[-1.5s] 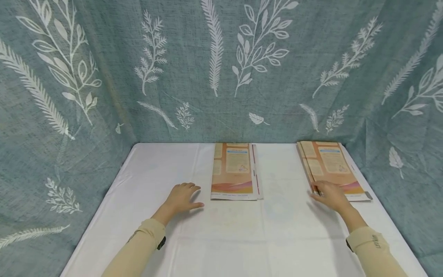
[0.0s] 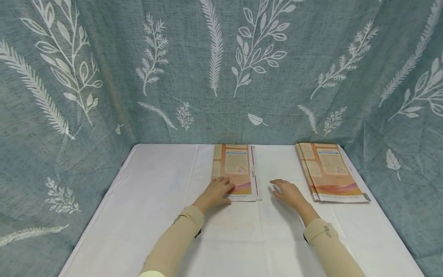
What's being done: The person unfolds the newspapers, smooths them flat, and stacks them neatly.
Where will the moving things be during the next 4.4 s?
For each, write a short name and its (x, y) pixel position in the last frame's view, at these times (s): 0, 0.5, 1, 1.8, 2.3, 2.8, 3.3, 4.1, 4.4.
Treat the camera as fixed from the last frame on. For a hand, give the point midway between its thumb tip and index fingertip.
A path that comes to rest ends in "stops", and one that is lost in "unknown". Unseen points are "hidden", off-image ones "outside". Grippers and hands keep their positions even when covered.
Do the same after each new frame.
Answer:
left hand: (224, 192) (225, 191) (224, 191) (221, 187) (222, 189) (230, 181) (232, 183) (222, 179) (216, 181)
right hand: (261, 185) (253, 188) (248, 189) (246, 188) (247, 188) (248, 188) (246, 189) stops

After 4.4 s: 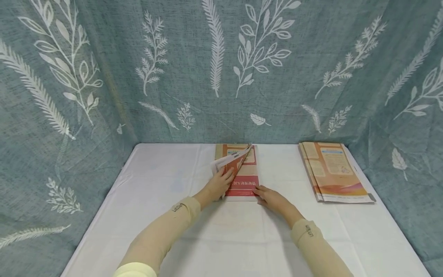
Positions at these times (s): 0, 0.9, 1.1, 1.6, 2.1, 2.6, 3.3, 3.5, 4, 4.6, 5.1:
newspaper: (236, 172) (235, 172) (230, 172) (227, 173) (232, 176) (237, 177) (240, 176) stops
left hand: (218, 186) (215, 183) (214, 184) (208, 185) (207, 193) (211, 200) (200, 198) (200, 195) (201, 191) (196, 192) (194, 188)
right hand: (246, 193) (247, 194) (249, 195) (254, 198) (259, 196) (264, 198) (270, 198) (271, 198) (270, 196) (273, 196) (274, 194)

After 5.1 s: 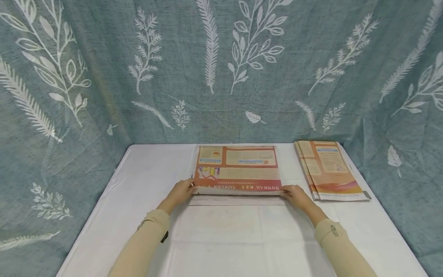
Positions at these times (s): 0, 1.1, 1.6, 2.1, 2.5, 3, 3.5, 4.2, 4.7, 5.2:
newspaper: (237, 174) (239, 179) (240, 180) (239, 183) (240, 187) (241, 188) (242, 190) (244, 189) stops
left hand: (189, 187) (188, 189) (188, 180) (187, 189) (185, 198) (188, 198) (187, 183) (192, 179) (207, 194) (211, 203)
right hand: (270, 191) (272, 185) (271, 184) (279, 193) (277, 196) (278, 194) (277, 185) (278, 170) (281, 161) (278, 157)

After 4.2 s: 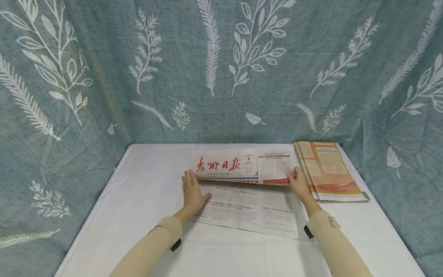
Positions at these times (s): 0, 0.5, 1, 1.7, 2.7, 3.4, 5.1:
newspaper: (244, 190) (248, 190) (246, 191) (249, 190) (245, 202) (246, 203) (248, 204)
left hand: (192, 180) (206, 195) (210, 204) (193, 171) (192, 166) (218, 197) (219, 196)
right hand: (277, 171) (281, 163) (278, 159) (278, 158) (275, 167) (267, 185) (283, 194)

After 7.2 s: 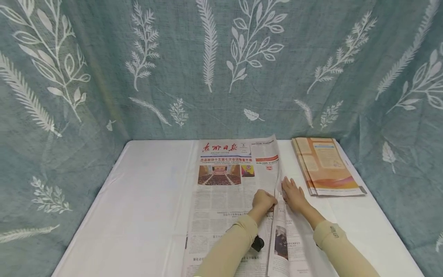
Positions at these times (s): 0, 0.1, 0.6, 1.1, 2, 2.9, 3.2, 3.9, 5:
newspaper: (242, 200) (242, 200) (243, 200) (245, 201) (247, 201) (241, 202) (236, 203) (233, 202) (218, 202)
left hand: (266, 200) (264, 199) (252, 197) (234, 195) (227, 187) (214, 201) (200, 201) (183, 201) (152, 204)
right hand: (272, 188) (271, 188) (271, 189) (271, 189) (251, 191) (251, 192) unknown

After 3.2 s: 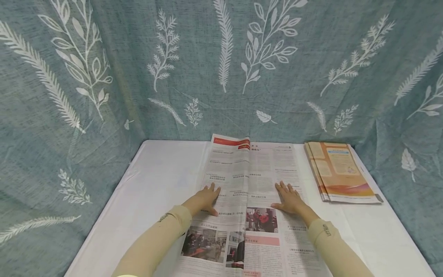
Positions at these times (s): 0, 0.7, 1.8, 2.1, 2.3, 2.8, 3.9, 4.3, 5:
newspaper: (247, 202) (244, 202) (229, 201) (226, 201) stops
left hand: (211, 199) (195, 199) (165, 199) unknown

